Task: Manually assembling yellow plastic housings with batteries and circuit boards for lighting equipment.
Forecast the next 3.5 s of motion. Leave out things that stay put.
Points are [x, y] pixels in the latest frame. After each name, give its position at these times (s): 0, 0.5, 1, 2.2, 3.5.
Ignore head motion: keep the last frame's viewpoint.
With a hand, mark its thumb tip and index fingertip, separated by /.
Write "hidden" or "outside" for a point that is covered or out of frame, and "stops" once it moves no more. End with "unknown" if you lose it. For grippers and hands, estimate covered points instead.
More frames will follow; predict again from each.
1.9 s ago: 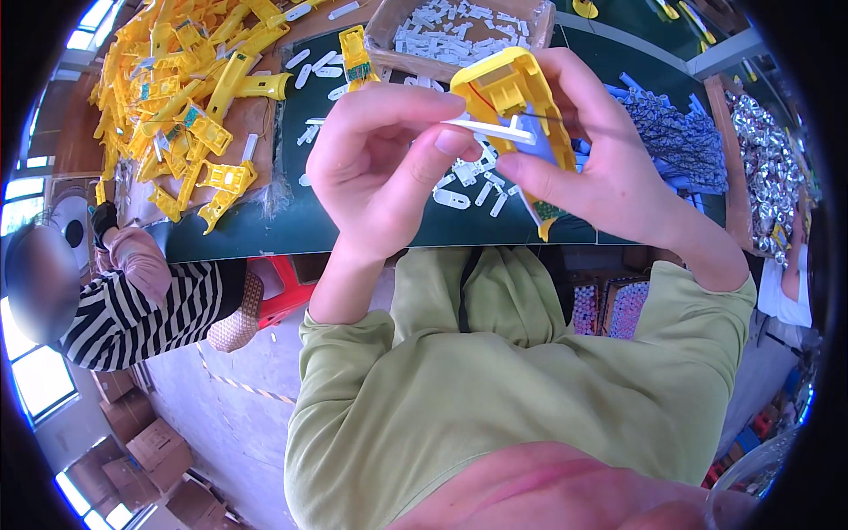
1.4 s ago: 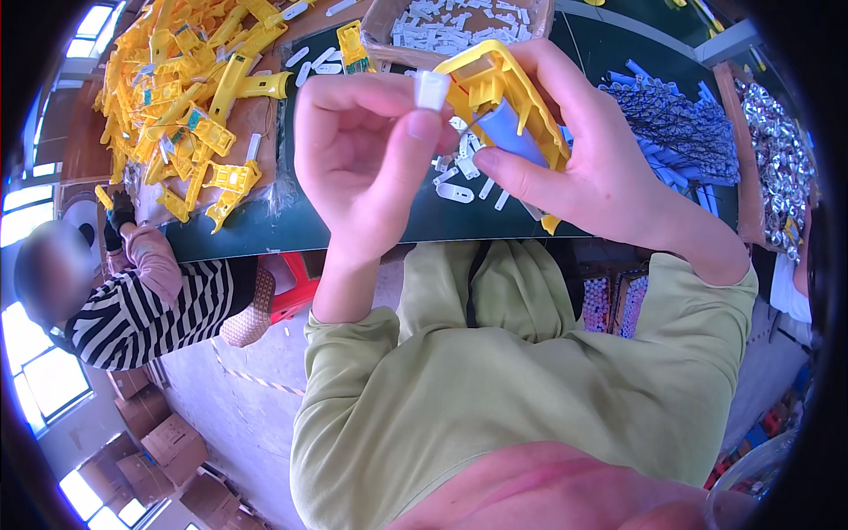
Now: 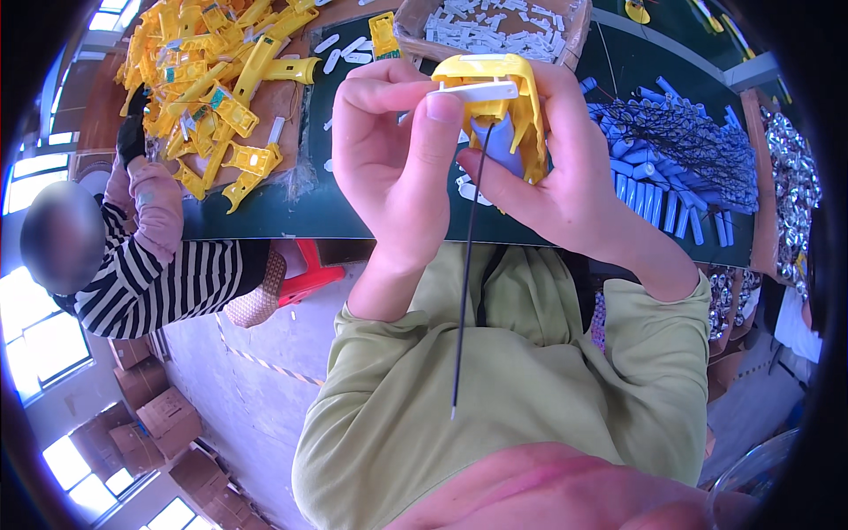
yellow plastic housing: [501, 113] [489, 114] [560, 66] [693, 30] [693, 30]
yellow plastic housing: hidden hidden hidden [352, 19] [461, 60]
small white plastic insert: [480, 91] [478, 74] hidden hidden hidden
left hand: [436, 95]/[422, 96] [455, 77]/[432, 77] [397, 12]/[423, 4] [367, 42]/[356, 26] [452, 88]/[448, 49]
right hand: [460, 162]/[485, 65] [465, 149]/[477, 69] [547, 23]/[538, 15] outside [662, 180]/[627, 127]

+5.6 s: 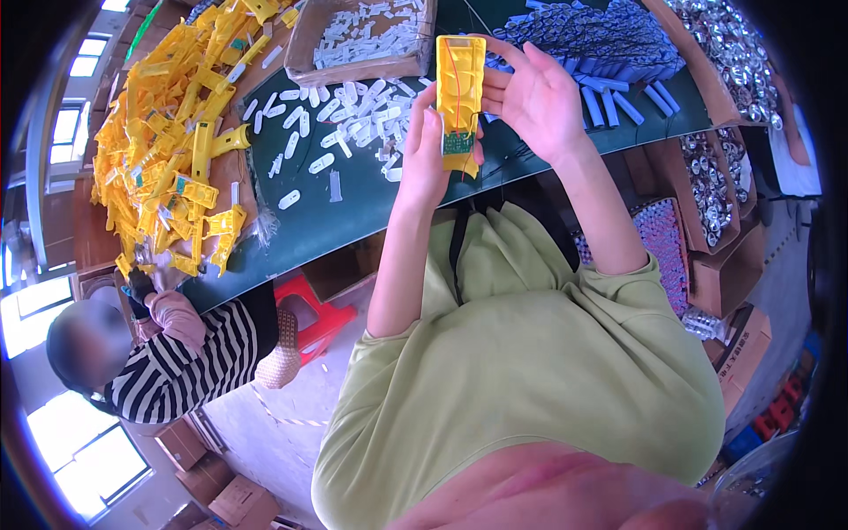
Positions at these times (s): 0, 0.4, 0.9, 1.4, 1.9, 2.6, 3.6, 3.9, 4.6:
yellow plastic housing: [460, 101] [436, 62] [427, 77] [426, 73] [416, 75] [427, 68] [433, 82] [426, 81] [360, 118]
blue battery with wire: hidden hidden hidden hidden hidden outside [430, 62] [419, 61] [338, 97]
left hand: [427, 106]/[449, 87] [413, 80]/[420, 51] [414, 100]/[410, 70] [411, 88]/[415, 66] [431, 87]/[420, 56] [432, 81]/[417, 47] [442, 99]/[421, 66] [432, 95]/[414, 63] [354, 120]/[339, 98]
right hand: [529, 45]/[470, 44] [454, 116]/[460, 98] [494, 100]/[493, 94] [452, 105]/[461, 108] [517, 32]/[510, 32] outside [420, 60]/[426, 42] [411, 52]/[419, 17] [379, 30]/[372, 21]

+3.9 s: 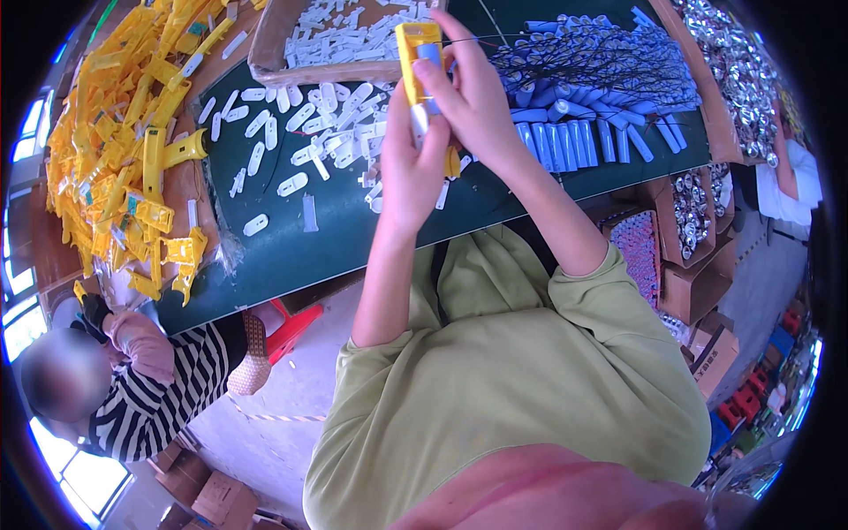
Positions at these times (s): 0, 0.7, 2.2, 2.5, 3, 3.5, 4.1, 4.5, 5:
yellow plastic housing: [423, 86] [335, 120] [400, 101] outside [379, 38] [366, 31] outside outside outside
yellow plastic housing: [154, 163] [154, 163] [154, 163] [154, 163] [154, 163] [154, 163] [151, 171] [147, 100] [206, 161]
blue battery with wire: [431, 73] [316, 104] [383, 95] outside [353, 6] outside outside hidden hidden
small white plastic insert: hidden hidden [353, 36] [340, 6] outside hidden hidden hidden hidden
left hand: [439, 117]/[419, 72] [336, 137]/[316, 104] [387, 140]/[359, 92] [312, 64]/[279, 39] outside outside [193, 172]/[194, 138] [103, 142]/[99, 126] [290, 178]/[178, 113]
right hand: [422, 61]/[437, 14] [369, 17]/[361, 5] [356, 39]/[337, 36] outside outside outside outside outside outside/[249, 46]

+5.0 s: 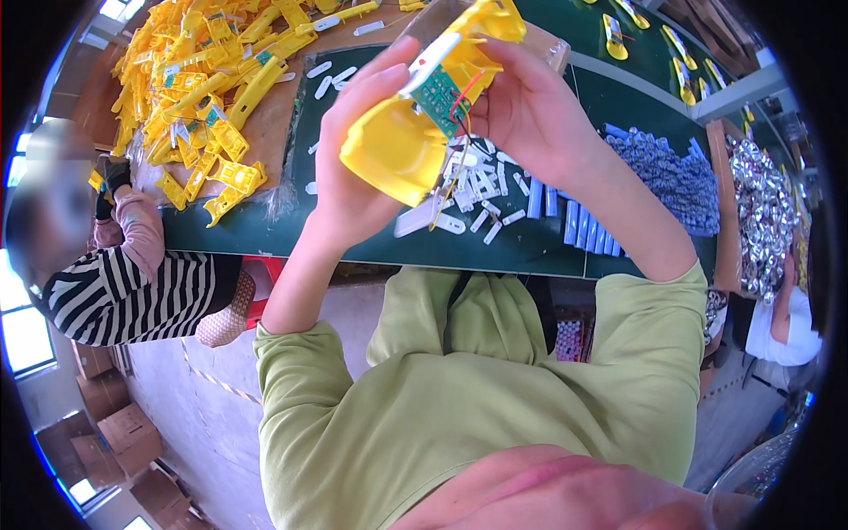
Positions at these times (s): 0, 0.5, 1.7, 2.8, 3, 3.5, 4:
yellow plastic housing: [431, 99] [450, 130] [520, 160] [586, 187] [577, 166] [555, 165] [546, 140]
left hand: [448, 150]/[399, 53] [389, 96]/[455, 121] [490, 195]/[494, 167] [545, 195]/[550, 156] [538, 179]/[542, 142] [524, 177]/[532, 151] [502, 144]/[516, 129]
right hand: [501, 27]/[443, 44] [510, 159]/[472, 85] [582, 128]/[563, 117] [568, 193]/[573, 189] [560, 184]/[565, 187] [560, 154]/[548, 156] [530, 171]/[538, 179]

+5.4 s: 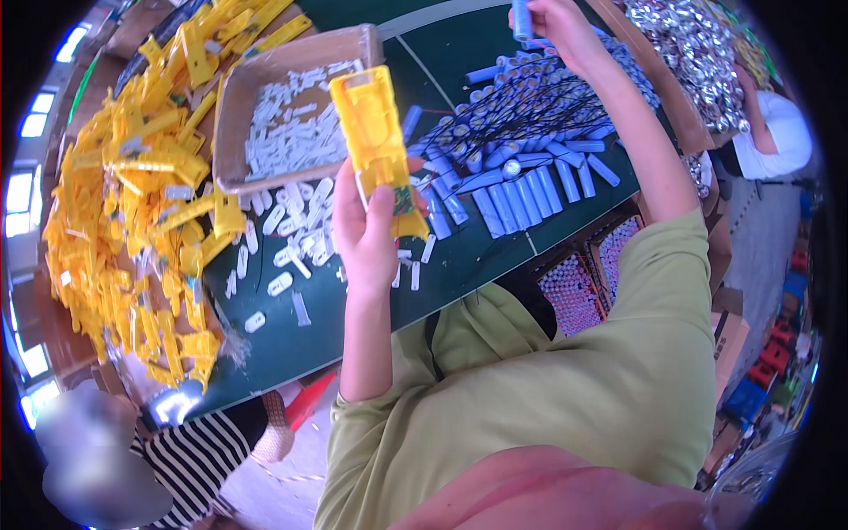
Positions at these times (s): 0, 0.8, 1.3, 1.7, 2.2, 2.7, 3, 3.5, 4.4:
yellow plastic housing: [376, 146] [396, 173] [371, 176] [296, 214] [234, 241] [235, 251] [261, 266] [302, 314] [335, 241]
blue battery with wire: [522, 19] [416, 131] [387, 138] [323, 162] [284, 200] [307, 194] [337, 195] [383, 226] [380, 175]
small white plastic insert: hidden hidden hidden hidden hidden [291, 123] [308, 161] [375, 191] [324, 144]
left hand: [383, 184]/[378, 146] [416, 188]/[391, 151] [398, 182]/[380, 156] [331, 207]/[316, 181] [287, 236]/[272, 212] [298, 244]/[273, 214] [325, 262]/[297, 223] [365, 297]/[318, 254] [375, 242]/[350, 200]
right hand: outside [410, 121]/[410, 106] [371, 133]/[377, 123] [338, 182]/[338, 126] [321, 105]/[322, 98] [284, 129]/[273, 127] [302, 156]/[278, 134] [399, 187]/[398, 154] [354, 174]/[325, 129]

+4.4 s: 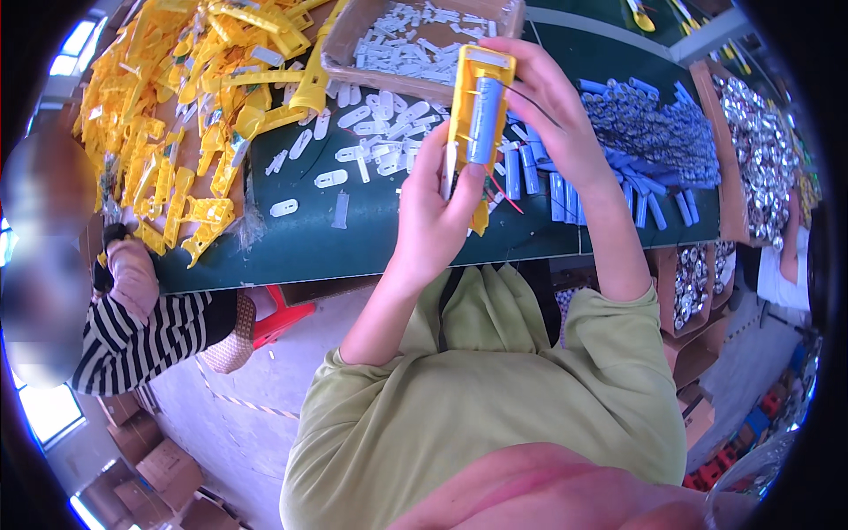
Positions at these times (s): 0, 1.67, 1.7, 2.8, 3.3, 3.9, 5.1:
yellow plastic housing: [478, 126] [640, 14] [640, 14] outside outside stops
yellow plastic housing: hidden [376, 20] [381, 24] [338, 78] [412, 7] [336, 18] [525, 119]
blue battery with wire: [484, 121] [645, 7] [645, 7] hidden hidden hidden hidden
left hand: [473, 165]/[464, 121] [237, 47]/[252, 0] [214, 72]/[246, 1] [334, 82]/[358, 92] outside [308, 25]/[336, 5] [515, 164]/[504, 127]
right hand: [504, 91]/[490, 48] [430, 146]/[389, 54] [454, 152]/[394, 67] [581, 13]/outside [498, 66]/[443, 47] [545, 161]/[519, 104] [577, 92]/[564, 123]

